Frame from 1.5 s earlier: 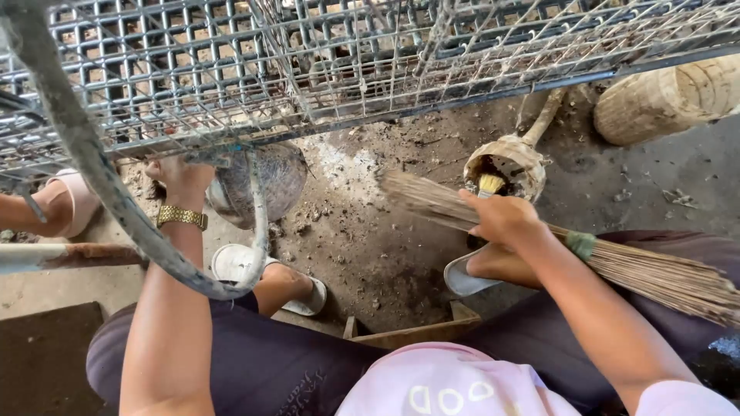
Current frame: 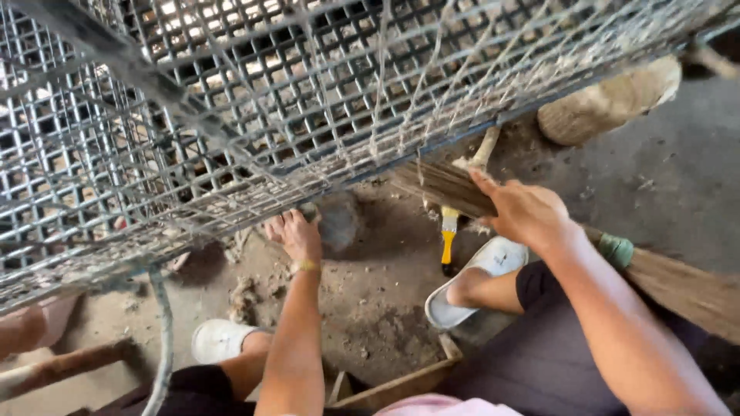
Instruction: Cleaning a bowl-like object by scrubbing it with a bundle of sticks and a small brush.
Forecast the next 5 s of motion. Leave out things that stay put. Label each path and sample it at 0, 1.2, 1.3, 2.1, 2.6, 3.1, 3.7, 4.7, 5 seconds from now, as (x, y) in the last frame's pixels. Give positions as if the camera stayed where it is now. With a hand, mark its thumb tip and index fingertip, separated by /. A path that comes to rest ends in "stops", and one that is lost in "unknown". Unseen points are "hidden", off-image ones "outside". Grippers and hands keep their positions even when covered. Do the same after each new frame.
dirty gray funnel-shaped bowl: (328, 222) (333, 223) (318, 206) (326, 227) (317, 215) (314, 210) (322, 225) (277, 258) (285, 246)
bundle of sticks with green tie: (584, 240) (579, 238) (576, 238) (582, 237) (582, 239) (584, 239) (582, 237) (546, 237) (544, 239)
left hand: (319, 221)/(293, 210) (324, 214)/(293, 203) (304, 198)/(286, 210) (322, 225)/(296, 215) (300, 211)/(274, 207) (294, 214)/(266, 212) (312, 216)/(285, 208) (219, 261)/(225, 244) (228, 256)/(236, 247)
right hand: (480, 220)/(475, 172) (480, 220)/(474, 175) (477, 223)/(470, 178) (479, 224)/(471, 177) (480, 226)/(472, 178) (483, 228)/(474, 181) (480, 224)/(471, 177) (469, 249)/(450, 201) (464, 249)/(449, 205)

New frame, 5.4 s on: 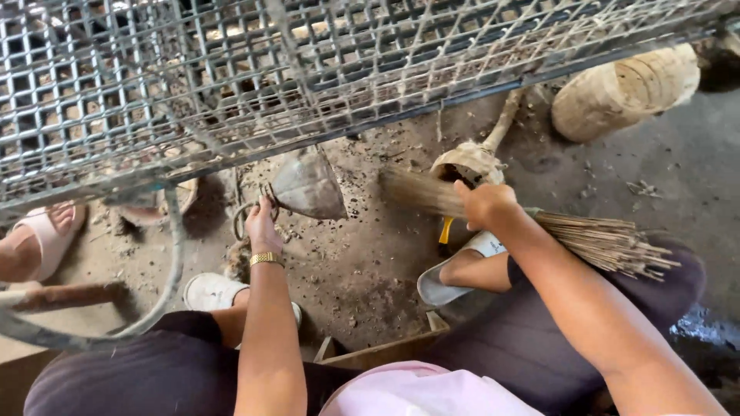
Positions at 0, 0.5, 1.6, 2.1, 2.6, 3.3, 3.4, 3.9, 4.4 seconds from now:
dirty gray funnel-shaped bowl: (308, 187) (302, 188) (281, 191) (294, 173) (274, 183) (269, 188) (272, 184) (278, 189) (294, 192)
bundle of sticks with green tie: (523, 223) (499, 213) (471, 227) (480, 198) (426, 235) (420, 238) (424, 242) (424, 250) (425, 251)
left hand: (262, 196)/(265, 203) (259, 203)/(267, 214) (240, 172)/(243, 169) (253, 179)/(251, 183) (234, 179)/(229, 185) (275, 176)/(251, 211) (283, 175)/(259, 205) (303, 188)/(257, 200) (325, 199)/(279, 185)
right hand: (468, 227)/(455, 185) (450, 202)/(439, 177) (420, 233)/(391, 203) (425, 194)/(396, 156) (361, 229)/(361, 198) (347, 236)/(339, 197) (349, 239)/(340, 201) (347, 246)/(340, 210) (356, 250)/(345, 215)

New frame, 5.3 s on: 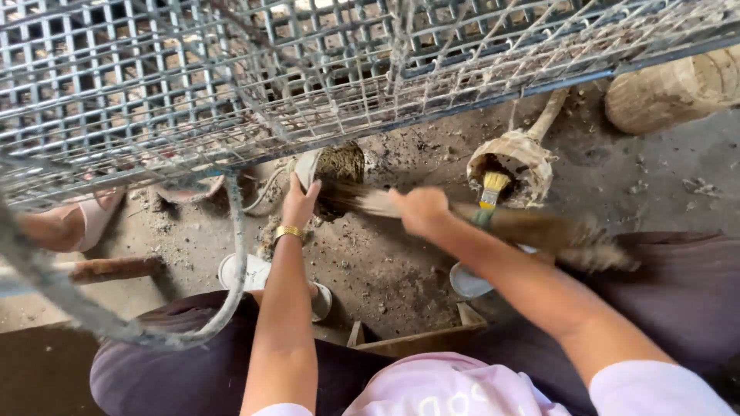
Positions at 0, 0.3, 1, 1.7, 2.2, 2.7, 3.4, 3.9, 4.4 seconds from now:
dirty gray funnel-shaped bowl: (331, 176) (324, 172) (320, 176) (340, 167) (344, 155) (341, 153) (339, 159) stops
bundle of sticks with green tie: (472, 217) (423, 216) (455, 204) (477, 223) (475, 215) (494, 204) (483, 187) (491, 192) (481, 172)
left hand: (326, 180)/(297, 172) (311, 183)/(289, 175) (316, 196)/(289, 184) (351, 191)/(317, 171) (365, 172)/(330, 163) (366, 170)/(329, 155) (361, 165)/(331, 162) (361, 164)/(332, 166) (364, 161)/(337, 167)
right hand: (413, 216)/(404, 197) (378, 217)/(364, 190) (408, 212)/(391, 197) (418, 221)/(405, 208) (428, 215)/(399, 191) (433, 205)/(417, 188) (435, 180)/(422, 157) (437, 182)/(427, 166) (425, 157)/(412, 133)

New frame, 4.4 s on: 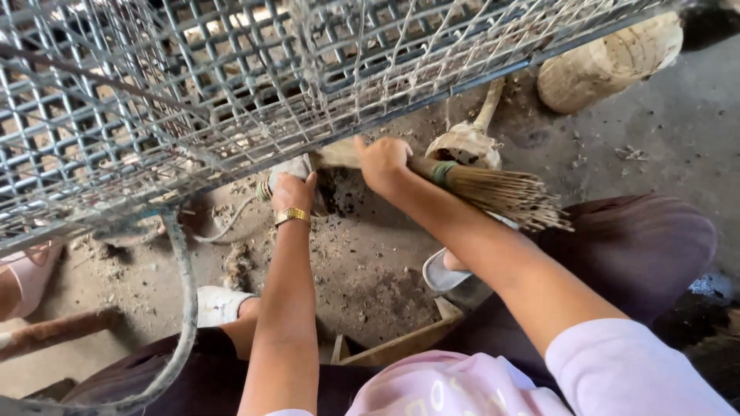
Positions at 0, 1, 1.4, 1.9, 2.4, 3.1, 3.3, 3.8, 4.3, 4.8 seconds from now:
dirty gray funnel-shaped bowl: (296, 180) (300, 200) (303, 201) (296, 191) (307, 195) (308, 195) (308, 187) (304, 178) stops
bundle of sticks with green tie: (436, 171) (494, 223) (494, 221) (521, 203) (456, 200) (498, 187) (463, 212) (444, 184) (457, 199) (463, 181)
left hand: (319, 176)/(293, 186) (319, 231)/(285, 190) (314, 206)/(294, 203) (272, 203)/(251, 188) (281, 212)/(265, 190) (315, 194)/(293, 177) (320, 196)/(301, 179) (319, 191)/(297, 173) stops
right hand: (380, 164)/(363, 142) (434, 214)/(418, 196) (431, 224)/(417, 192) (429, 197)/(419, 155) (388, 219)/(370, 187) (413, 201)/(397, 166) (388, 224)/(373, 191) (385, 195)/(371, 182) (401, 200)/(383, 182) (410, 181)/(389, 163)

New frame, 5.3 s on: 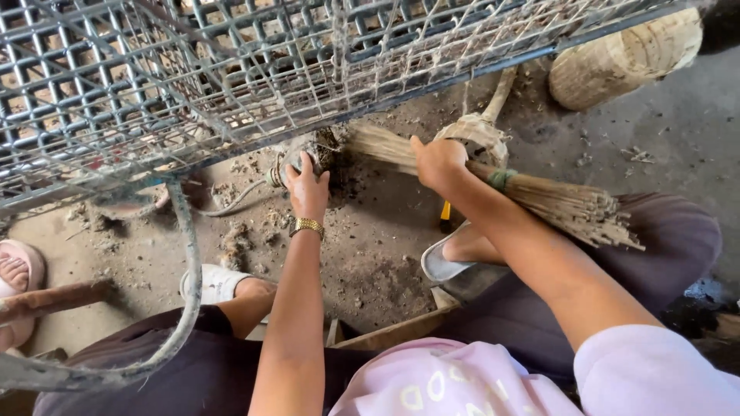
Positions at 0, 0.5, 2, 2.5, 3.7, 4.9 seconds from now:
dirty gray funnel-shaped bowl: (308, 161) (306, 161) (322, 158) stops
bundle of sticks with green tie: (491, 177) (506, 190) (416, 229) (420, 229) (425, 226) (416, 224)
left hand: (327, 173)/(302, 153) (324, 173)/(300, 154) (405, 204)/(406, 219) (417, 202)/(413, 206) (418, 200)/(418, 196) (408, 210)/(393, 198)
right hand: (429, 164)/(417, 143) (458, 205)/(461, 157) (401, 216)/(414, 192) (410, 192)/(420, 184) (431, 162)/(434, 164) (405, 197)/(419, 185)

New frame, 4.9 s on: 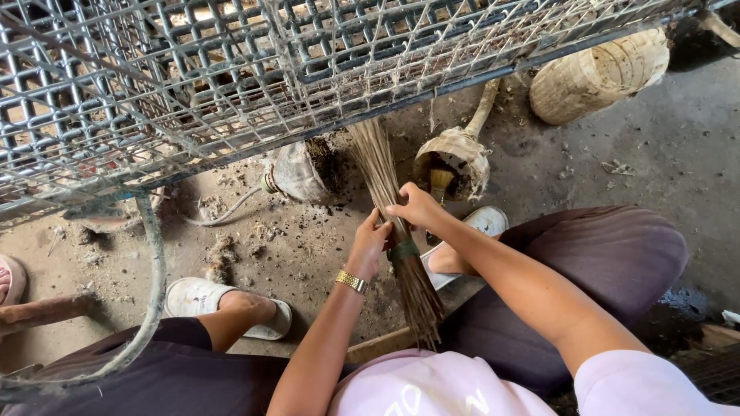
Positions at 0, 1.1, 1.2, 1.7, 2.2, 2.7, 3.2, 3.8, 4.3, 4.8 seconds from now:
dirty gray funnel-shaped bowl: (304, 170) (303, 162) (302, 162) (294, 181) (292, 183) (287, 182) (287, 179) (293, 179) stops
bundle of sticks with green tie: (398, 235) (427, 218) (428, 219) (432, 219) (512, 174) (413, 218) (417, 212) (427, 194) (439, 195) (447, 187)
left hand: (389, 221)/(376, 209) (322, 164)/(291, 144) (311, 165)/(290, 142) (284, 198)/(260, 172) (296, 203)/(278, 176) (295, 186)/(278, 166) (290, 179)/(270, 159) (287, 179)/(269, 161) (291, 175)/(277, 171) (291, 176)/(269, 157)
right hand: (386, 208)/(401, 196) (405, 189)/(419, 163) (406, 195)/(419, 172) (397, 190)/(416, 150) (455, 179)/(426, 145) (373, 224)/(352, 199) (382, 212)/(360, 203) (384, 199)/(366, 174) (404, 185)/(391, 154) (408, 178)/(393, 146)

